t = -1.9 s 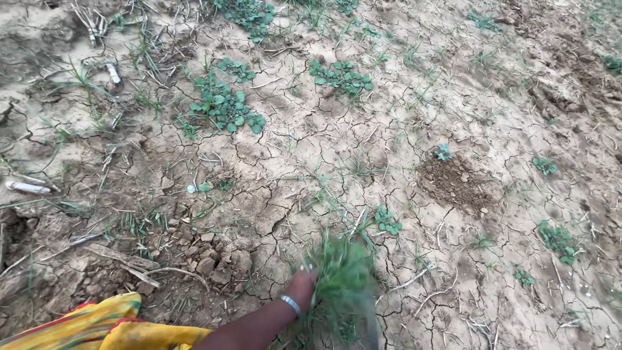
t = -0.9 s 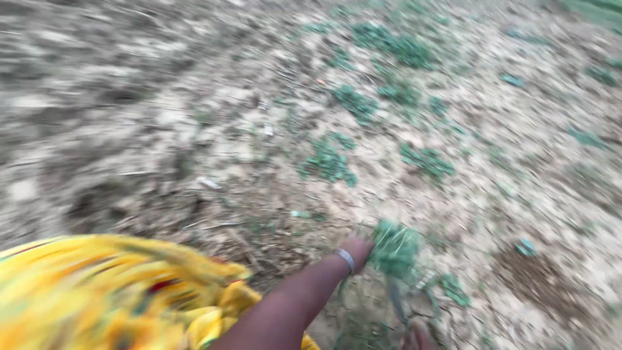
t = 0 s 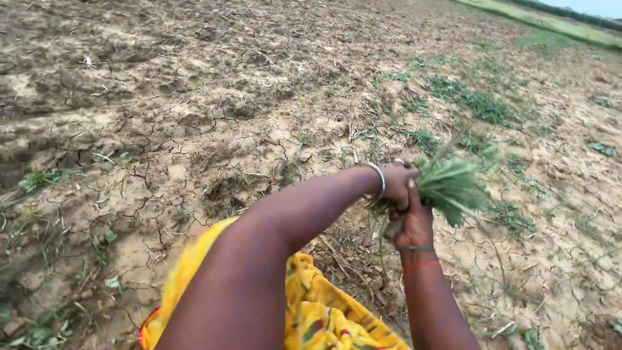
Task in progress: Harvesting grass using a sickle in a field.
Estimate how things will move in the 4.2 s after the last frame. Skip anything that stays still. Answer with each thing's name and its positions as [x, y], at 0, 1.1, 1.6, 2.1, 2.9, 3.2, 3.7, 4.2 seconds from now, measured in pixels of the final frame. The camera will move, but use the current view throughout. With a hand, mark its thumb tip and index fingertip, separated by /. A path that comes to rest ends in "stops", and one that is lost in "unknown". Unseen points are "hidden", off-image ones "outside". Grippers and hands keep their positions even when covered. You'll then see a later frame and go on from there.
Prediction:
bunch of green grass: [442, 185] [350, 129] [291, 78] [276, 75] [371, 173] [353, 176] [320, 169] [338, 198]
sickle: [394, 227] [323, 168] [275, 115] [274, 115] [342, 187] [364, 211] [380, 184] [376, 230]
right hand: [412, 182]/[414, 182] [326, 135]/[336, 132] [273, 85]/[283, 83] [265, 89]/[270, 88] [369, 181]/[362, 190] [358, 183]/[350, 191] [385, 213]/[387, 208] [386, 252]/[385, 247]

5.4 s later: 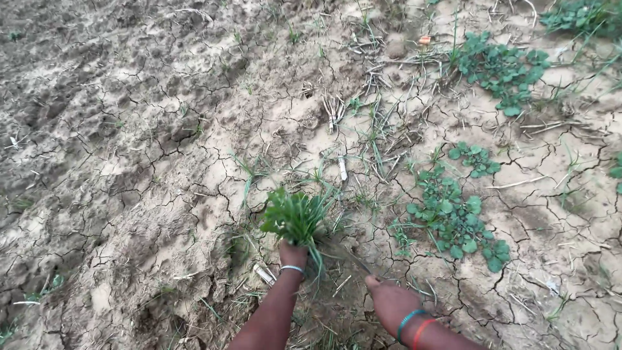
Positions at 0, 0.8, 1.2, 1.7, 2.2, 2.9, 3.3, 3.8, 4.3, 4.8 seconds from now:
bunch of green grass: [294, 219] [269, 244] [267, 244] [272, 238] [272, 234] [326, 229] [378, 211] [371, 203] [317, 242] [343, 198]
sickle: [354, 260] [390, 272] [353, 258] [402, 271] [360, 253] [421, 266] [415, 264] [401, 256] [415, 262] [392, 240]
left hand: [306, 244]/[294, 240] [297, 262]/[290, 253] [297, 260]/[292, 256] [303, 259]/[302, 258] [302, 256]/[297, 248] [331, 262]/[326, 251] [361, 232]/[352, 216] [363, 226]/[352, 215] [325, 263]/[317, 254] [343, 226]/[330, 214]
right hand: [377, 288]/[377, 287] [422, 331]/[422, 309] [391, 294]/[391, 290] [437, 327]/[433, 300] [403, 296]/[391, 278] [452, 328]/[454, 312] [433, 307]/[437, 297] [428, 298]/[422, 278] [442, 311]/[441, 295] [413, 262]/[414, 269]

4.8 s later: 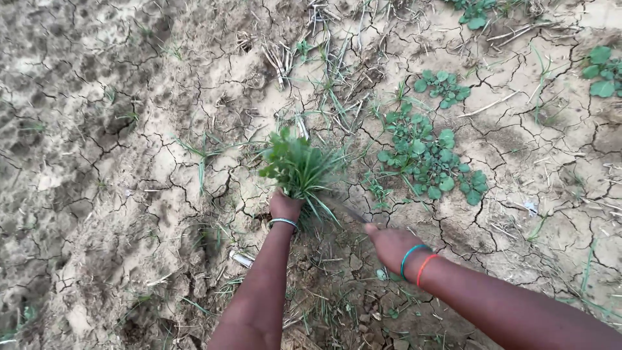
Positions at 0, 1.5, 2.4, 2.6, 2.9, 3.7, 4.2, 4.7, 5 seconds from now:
bunch of green grass: [299, 170] [281, 206] outside outside [264, 36] [224, 134] [203, 125] [235, 92] [338, 174]
sickle: [350, 212] [407, 243] [322, 136] [340, 132] [339, 133] [255, 165] [270, 173] [357, 195] [375, 224]
left hand: [304, 200]/[289, 190] [266, 235]/[255, 219] [325, 33]/[289, 33] [299, 13]/[278, 19] [262, 72]/[242, 90] [229, 154]/[221, 148] [225, 147]/[213, 143] [260, 132]/[258, 129] [314, 190]/[310, 184]
right hand: [373, 233]/[378, 237] [472, 315]/[465, 283] [343, 193]/[356, 176] [357, 187]/[368, 164] [363, 188]/[369, 168] [274, 196]/[275, 191] [294, 218]/[302, 207] [376, 263]/[387, 241] [377, 265]/[389, 242]

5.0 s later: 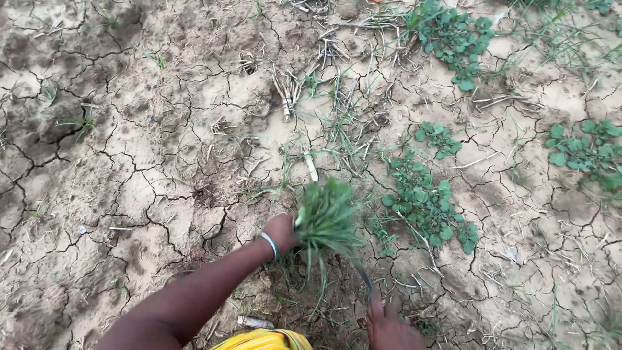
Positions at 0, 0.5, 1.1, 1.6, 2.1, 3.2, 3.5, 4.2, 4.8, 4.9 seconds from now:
bunch of green grass: [328, 220] [320, 195] [320, 208] [281, 149] [297, 170] [395, 201] [381, 217] [391, 203] [402, 242] [394, 258]
sickle: [363, 276] [343, 257] [371, 245] [334, 221] [334, 243] [436, 273] [427, 273] [408, 272] [385, 300] [387, 302]
left hand: [301, 234]/[295, 226] [303, 215]/[296, 207] [299, 227]/[294, 211] [283, 176]/[272, 163] [286, 198]/[275, 185] [365, 235]/[359, 216] [361, 228]/[355, 213] [373, 219]/[370, 205] [371, 244]/[374, 230] [371, 250]/[375, 231]
right hand: [368, 321]/[377, 296] [355, 301]/[362, 299] [373, 289]/[381, 280] [346, 256]/[347, 256] [360, 300]/[361, 280] [442, 316]/[450, 300] [395, 278]/[404, 262] [406, 326]/[417, 317] outside/[400, 332] outside/[402, 330]

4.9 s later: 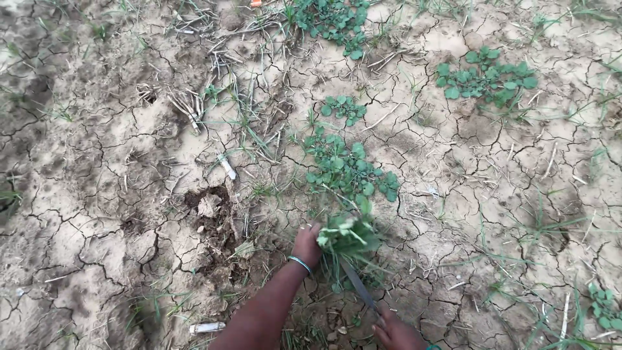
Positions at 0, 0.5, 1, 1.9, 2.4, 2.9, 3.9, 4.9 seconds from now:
bunch of green grass: [348, 241] [281, 190] [276, 190] [272, 181] [292, 173] [277, 171] [328, 169] [306, 177]
sickle: [358, 284] [328, 239] [304, 240] [292, 237] [348, 236] [373, 230] [361, 235] [379, 226]
left hand: [326, 242]/[323, 223] [275, 212]/[258, 199] [269, 214]/[259, 209] [248, 203]/[241, 190] [262, 193]/[262, 179] [296, 196]/[272, 189] [329, 198]/[317, 188] [317, 201]/[309, 192]
right hand: [372, 328]/[378, 305] [339, 281]/[346, 272] [320, 277]/[323, 262] [308, 279]/[314, 266] [356, 303]/[364, 286] [368, 293]/[383, 276] [356, 280]/[365, 273] [369, 280]/[379, 277]

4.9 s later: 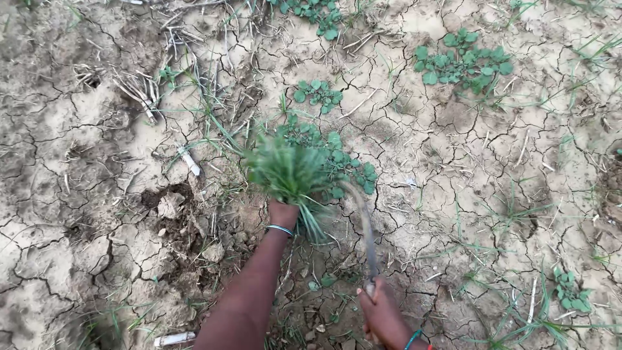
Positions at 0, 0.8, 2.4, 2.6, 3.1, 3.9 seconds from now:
bunch of green grass: [287, 173] [299, 170] [356, 149] [349, 144] [335, 149] [297, 199]
sickle: [367, 231] [347, 218] [370, 248] [368, 239] [361, 244] [352, 210]
left hand: [300, 199]/[291, 189] [300, 201]/[294, 194] [351, 182]/[339, 165] [347, 176]/[333, 159] [338, 182]/[324, 166] [287, 218]/[264, 199]
right hand: [358, 291]/[367, 285] [341, 261]/[346, 261] [351, 307]/[360, 302] [356, 285]/[361, 282] [354, 289]/[361, 278] [341, 261]/[350, 254]

